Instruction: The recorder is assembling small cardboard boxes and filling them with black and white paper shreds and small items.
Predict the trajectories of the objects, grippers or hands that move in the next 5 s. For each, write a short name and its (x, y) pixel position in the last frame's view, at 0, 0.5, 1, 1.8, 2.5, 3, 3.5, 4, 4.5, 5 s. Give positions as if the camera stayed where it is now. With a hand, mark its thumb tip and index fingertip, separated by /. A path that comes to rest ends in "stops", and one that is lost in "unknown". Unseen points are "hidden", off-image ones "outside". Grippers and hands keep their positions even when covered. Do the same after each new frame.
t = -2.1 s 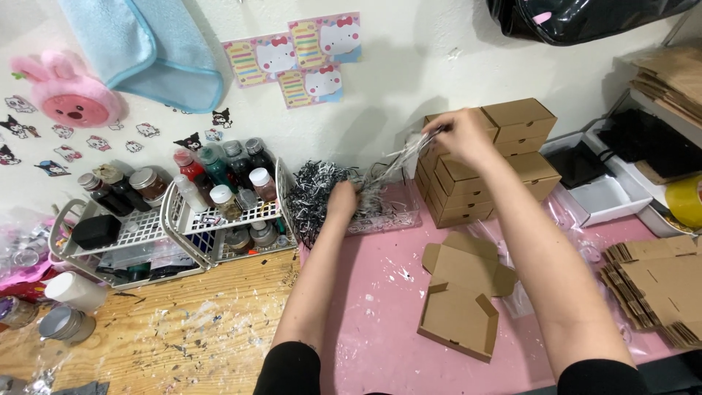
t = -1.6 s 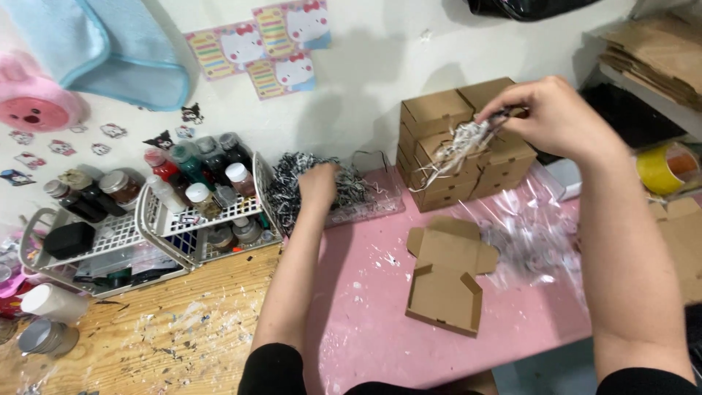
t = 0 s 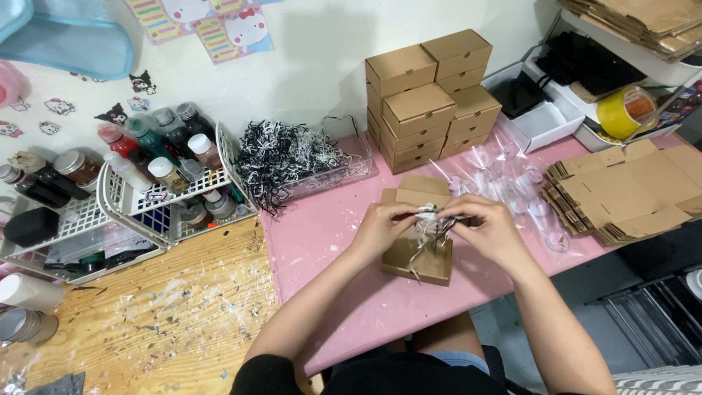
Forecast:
small brown cardboard box: (418, 255) (418, 255) (421, 247) (419, 241) (420, 240) (416, 233) stops
clump of black and white paper shreds: (428, 225) (413, 252) (416, 251) (418, 239) (423, 235) (418, 239) stops
round pink item in clear bag: hidden hidden hidden (466, 208) (466, 208) (466, 208) (462, 215) (474, 223) (428, 233) (419, 244)
left hand: (417, 219)/(423, 209) (405, 250)/(407, 242) (412, 255)/(412, 240) (415, 249)/(411, 241) (416, 265)/(418, 246) (420, 263)/(418, 248) (404, 229)/(404, 227) (411, 233)/(410, 210) (403, 227)/(405, 220) (398, 233)/(400, 224)
right hand: (450, 224)/(441, 215) (435, 247)/(428, 237) (430, 242)/(426, 228) (447, 249)/(446, 244) (485, 226)/(487, 215) (475, 217)/(492, 207) (456, 215)/(469, 204) (485, 218)/(487, 204) (448, 231)/(448, 214) (437, 239)/(440, 225)

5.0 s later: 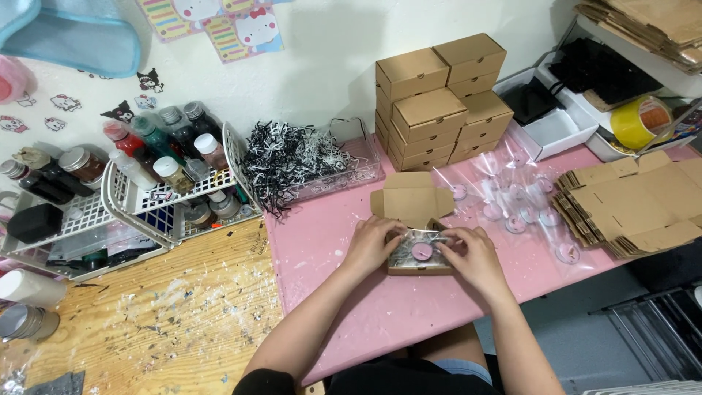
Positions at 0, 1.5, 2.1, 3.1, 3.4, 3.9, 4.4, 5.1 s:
small brown cardboard box: (417, 239) (432, 229) (427, 230) (423, 232) (426, 230) (422, 223) (499, 171) (482, 96)
clump of black and white paper shreds: (406, 256) (417, 232) hidden hidden hidden hidden hidden hidden
round pink item in clear bag: (422, 251) (431, 238) hidden hidden hidden hidden hidden hidden
left hand: (401, 239)/(404, 231) (416, 255)/(382, 190) (407, 241)/(393, 204) (396, 224)/(393, 206) (401, 230)/(391, 207) (402, 230)/(385, 201) (434, 212)/(403, 170) (429, 127)/(386, 103)
right hand: (441, 247)/(445, 233) (471, 220)/(461, 216) (469, 224)/(451, 212) (449, 239)/(439, 223) (450, 244)/(471, 209) (459, 232)/(454, 211) (535, 184)/(520, 180) (517, 86)/(514, 87)

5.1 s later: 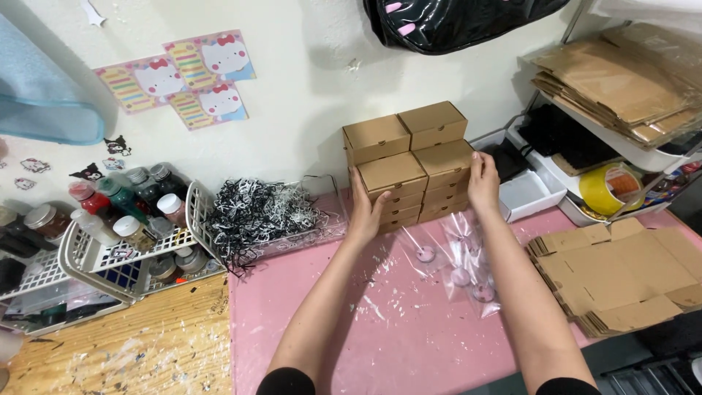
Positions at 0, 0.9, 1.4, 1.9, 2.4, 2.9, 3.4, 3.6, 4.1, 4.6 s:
small brown cardboard box: (620, 272) (620, 272) (620, 272) (624, 265) (630, 266) (633, 235) (418, 263) (382, 275) stops
left hand: (389, 192)/(351, 167) (550, 326)/(558, 291) (564, 317)/(567, 288) (560, 319)/(574, 286) (580, 335)/(571, 305) (580, 311)/(574, 276) (377, 325)/(364, 233) (343, 319)/(334, 254) (322, 298)/(323, 256) (339, 309)/(337, 254)
right hand: (476, 153)/(476, 153) (569, 302)/(576, 294) (581, 300)/(578, 295) (588, 299)/(578, 290) (606, 283)/(608, 282) outside/(700, 309) (441, 380)/(426, 358) (391, 386)/(380, 356) (404, 345)/(432, 271) (382, 321)/(405, 273)

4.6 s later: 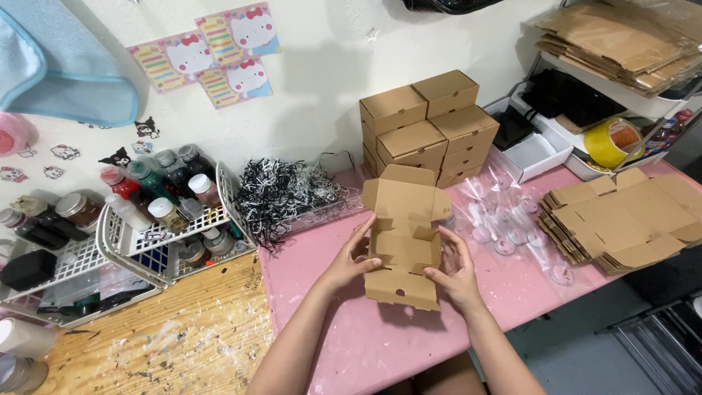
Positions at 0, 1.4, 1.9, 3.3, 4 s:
small brown cardboard box: (404, 241) (402, 221) (414, 236) (408, 255) (396, 272)
left hand: (382, 264)/(373, 215) (385, 256)/(381, 230) (400, 267)/(382, 233) (380, 261)/(377, 255) (307, 207)/(306, 186)
right hand: (423, 271)/(439, 228) (442, 260)/(438, 232) (432, 259)/(447, 230) (436, 266)/(439, 249) (318, 208)/(319, 185)

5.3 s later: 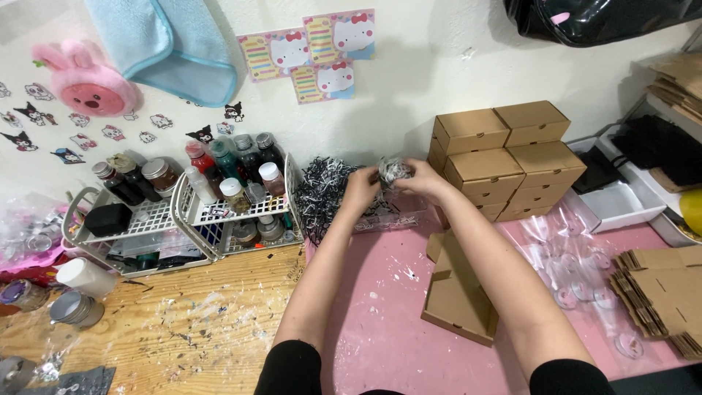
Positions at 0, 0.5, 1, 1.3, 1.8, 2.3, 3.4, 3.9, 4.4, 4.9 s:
small brown cardboard box: (458, 294) (458, 294) (458, 294) (458, 294) (458, 294) (458, 294) (458, 294) (472, 293) stops
clump of black and white paper shreds: (393, 171) (417, 149) (459, 123) (516, 168) (513, 283) (474, 290) (477, 301) (469, 304) (475, 302) (478, 302)
left hand: (379, 183)/(383, 169) (374, 182)/(376, 175) (363, 192)/(359, 184) (363, 198)/(371, 181) (496, 305)/(502, 246) (466, 311)/(469, 264) (448, 290)/(460, 271) (445, 295)/(452, 282) (445, 290)/(445, 281) (466, 302)/(467, 275)
right hand: (401, 184)/(405, 163) (420, 156)/(417, 149) (467, 128)/(462, 121) (527, 173)/(508, 155) (522, 284)/(509, 272) (486, 293)/(472, 276) (482, 304)/(476, 289) (487, 308)/(485, 283) (484, 306)/(487, 295) (480, 305)/(480, 289)

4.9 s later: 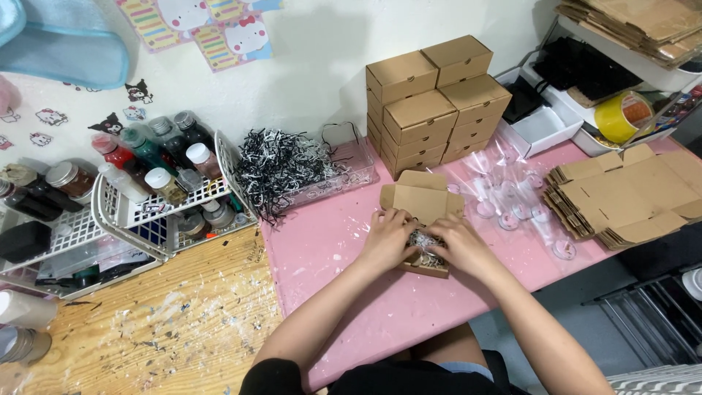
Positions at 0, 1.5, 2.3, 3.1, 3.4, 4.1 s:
clump of black and white paper shreds: (423, 245) (410, 255) stops
round pink item in clear bag: (452, 190) (452, 190) (454, 181) (430, 231) (435, 227) (420, 253)
left hand: (417, 247)/(415, 222) (404, 276)/(398, 214) (400, 288)/(395, 214) (414, 221)/(418, 219) (407, 226)/(402, 212) (387, 253)/(379, 254)
right hand: (430, 247)/(427, 232) (476, 210)/(473, 199) (446, 194)/(450, 167) (444, 224)/(440, 198) (444, 232)/(439, 224) (431, 243)/(438, 243)

